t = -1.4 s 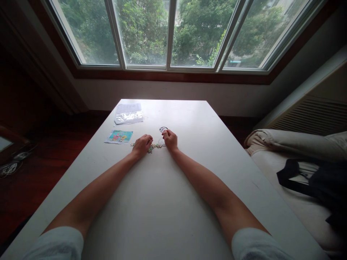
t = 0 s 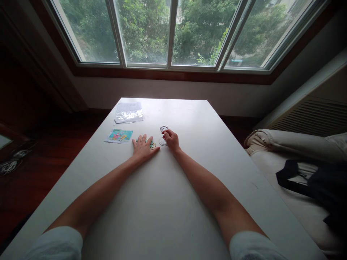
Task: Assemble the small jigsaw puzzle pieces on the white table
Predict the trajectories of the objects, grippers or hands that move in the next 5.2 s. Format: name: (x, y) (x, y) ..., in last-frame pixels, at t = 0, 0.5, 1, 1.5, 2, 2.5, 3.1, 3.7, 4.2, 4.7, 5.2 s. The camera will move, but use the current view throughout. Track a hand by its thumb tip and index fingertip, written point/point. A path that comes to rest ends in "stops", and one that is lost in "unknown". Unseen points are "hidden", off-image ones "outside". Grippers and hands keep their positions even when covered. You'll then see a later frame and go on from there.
left hand: (158, 148)/(153, 138) (154, 139)/(154, 135) (156, 141)/(156, 137) (156, 143)/(153, 135) (156, 142)/(156, 135) (153, 139)/(156, 134) (154, 143)/(155, 136) (157, 147)/(158, 138) (155, 143)/(155, 136) stops
right hand: (165, 133)/(162, 134) (173, 136)/(170, 137) (176, 145)/(174, 147) (175, 146)/(173, 147) (174, 146)/(172, 147) (174, 146)/(171, 148) (174, 147)/(172, 148) (174, 150)/(171, 151) stops

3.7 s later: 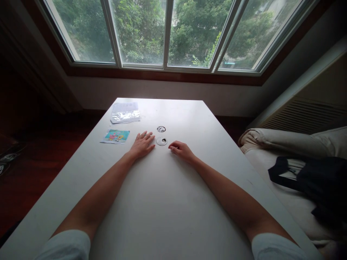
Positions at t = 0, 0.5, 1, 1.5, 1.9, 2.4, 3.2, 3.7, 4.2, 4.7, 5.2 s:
left hand: (154, 145)/(155, 137) (152, 142)/(152, 135) (151, 141)/(152, 138) (150, 141)/(152, 137) (151, 141)/(152, 136) (149, 139)/(152, 138) (149, 140)/(150, 136) (149, 140)/(149, 134) (150, 139)/(151, 134) (160, 155)/(163, 150) (161, 158)/(160, 144)
right hand: (171, 148)/(169, 149) (170, 148)/(168, 150) (170, 148)/(168, 149) (170, 148)/(168, 149) (170, 148)/(168, 149) (170, 148)/(168, 149) (170, 148)/(168, 150) (170, 148)/(168, 150) (170, 148)/(169, 150) (169, 153)/(167, 149) (165, 160)/(165, 147)

